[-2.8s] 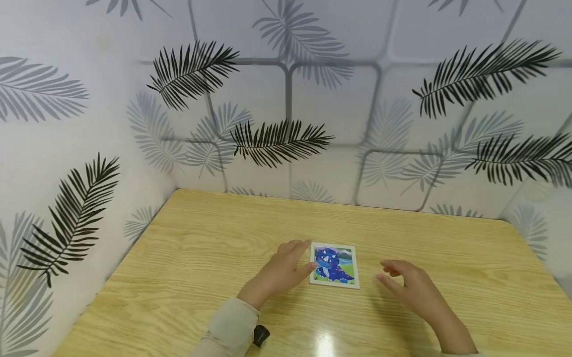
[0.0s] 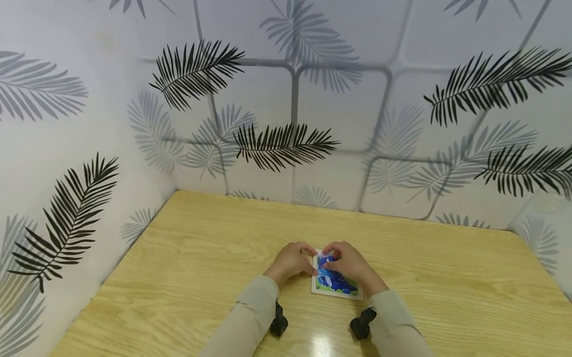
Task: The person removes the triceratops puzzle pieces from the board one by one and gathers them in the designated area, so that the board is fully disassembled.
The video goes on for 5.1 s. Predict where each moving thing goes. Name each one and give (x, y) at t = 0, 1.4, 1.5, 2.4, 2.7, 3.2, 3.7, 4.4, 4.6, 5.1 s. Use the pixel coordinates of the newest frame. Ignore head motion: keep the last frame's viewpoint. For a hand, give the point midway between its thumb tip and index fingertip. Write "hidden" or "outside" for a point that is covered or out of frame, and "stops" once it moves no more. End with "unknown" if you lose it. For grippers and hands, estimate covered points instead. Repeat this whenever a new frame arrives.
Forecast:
blue and pale purple corner puzzle piece: (324, 261) (325, 259) (324, 258) (331, 256) (345, 254) (376, 266) (380, 269) stops
right hand: (322, 253) (323, 250) (324, 249) (331, 244) (345, 243) (373, 253) (377, 256) (376, 252) (369, 250) (341, 247)

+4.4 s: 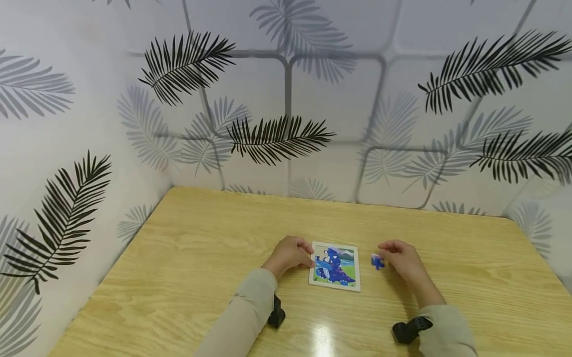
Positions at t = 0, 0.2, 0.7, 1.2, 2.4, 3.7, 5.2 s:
dark blue edge puzzle piece: (334, 254) (334, 254) (334, 254) (331, 253) (333, 252) (336, 250) (394, 262)
right hand: (373, 244) (366, 241) (339, 240) (329, 245) (326, 249) (335, 239) (388, 251)

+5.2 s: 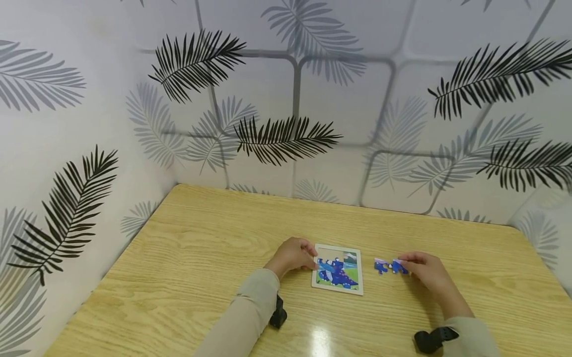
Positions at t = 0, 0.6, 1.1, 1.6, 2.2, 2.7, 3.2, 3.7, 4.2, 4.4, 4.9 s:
right hand: (392, 255) (394, 254) (394, 251) (366, 248) (348, 250) stops

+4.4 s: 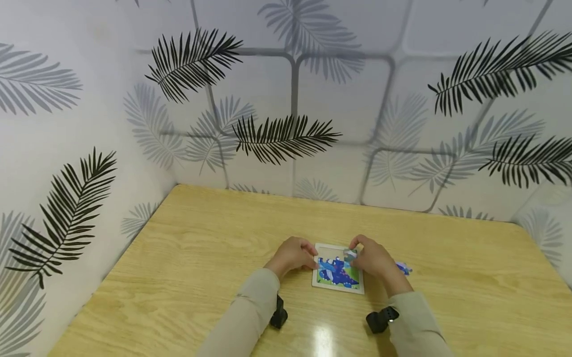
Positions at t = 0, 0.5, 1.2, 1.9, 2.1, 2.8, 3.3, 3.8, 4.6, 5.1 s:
corner puzzle piece with mountain scenery: (350, 255) (350, 254) (361, 253) (404, 260) (416, 265) (422, 272) stops
right hand: (347, 251) (348, 247) (359, 241) (396, 247) (406, 252) (414, 259) (417, 254) (413, 252) (351, 253) (343, 262)

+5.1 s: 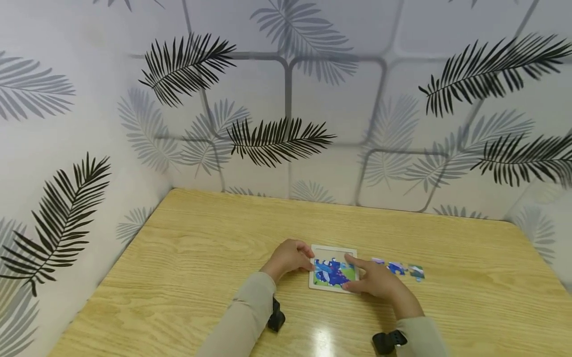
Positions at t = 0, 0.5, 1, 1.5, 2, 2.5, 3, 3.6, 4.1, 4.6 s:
light blue edge puzzle piece: (322, 267) (322, 267) (321, 267) (321, 265) (320, 264) (319, 261) (279, 254) (265, 254) stops
left hand: (313, 256) (314, 257) (314, 258) (315, 258) (317, 254) (314, 249) (278, 243) (266, 243) stops

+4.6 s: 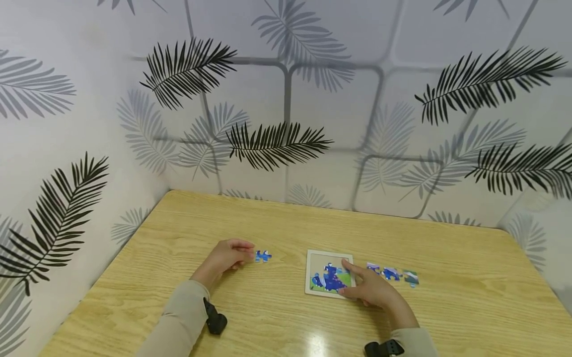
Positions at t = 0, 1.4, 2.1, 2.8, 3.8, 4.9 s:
dark blue puzzle piece with white horn: (331, 273) (331, 273) (331, 273) (330, 271) (331, 270) (287, 258)
left hand: (259, 246) (322, 262) (324, 268) (325, 265) (325, 261) (284, 248)

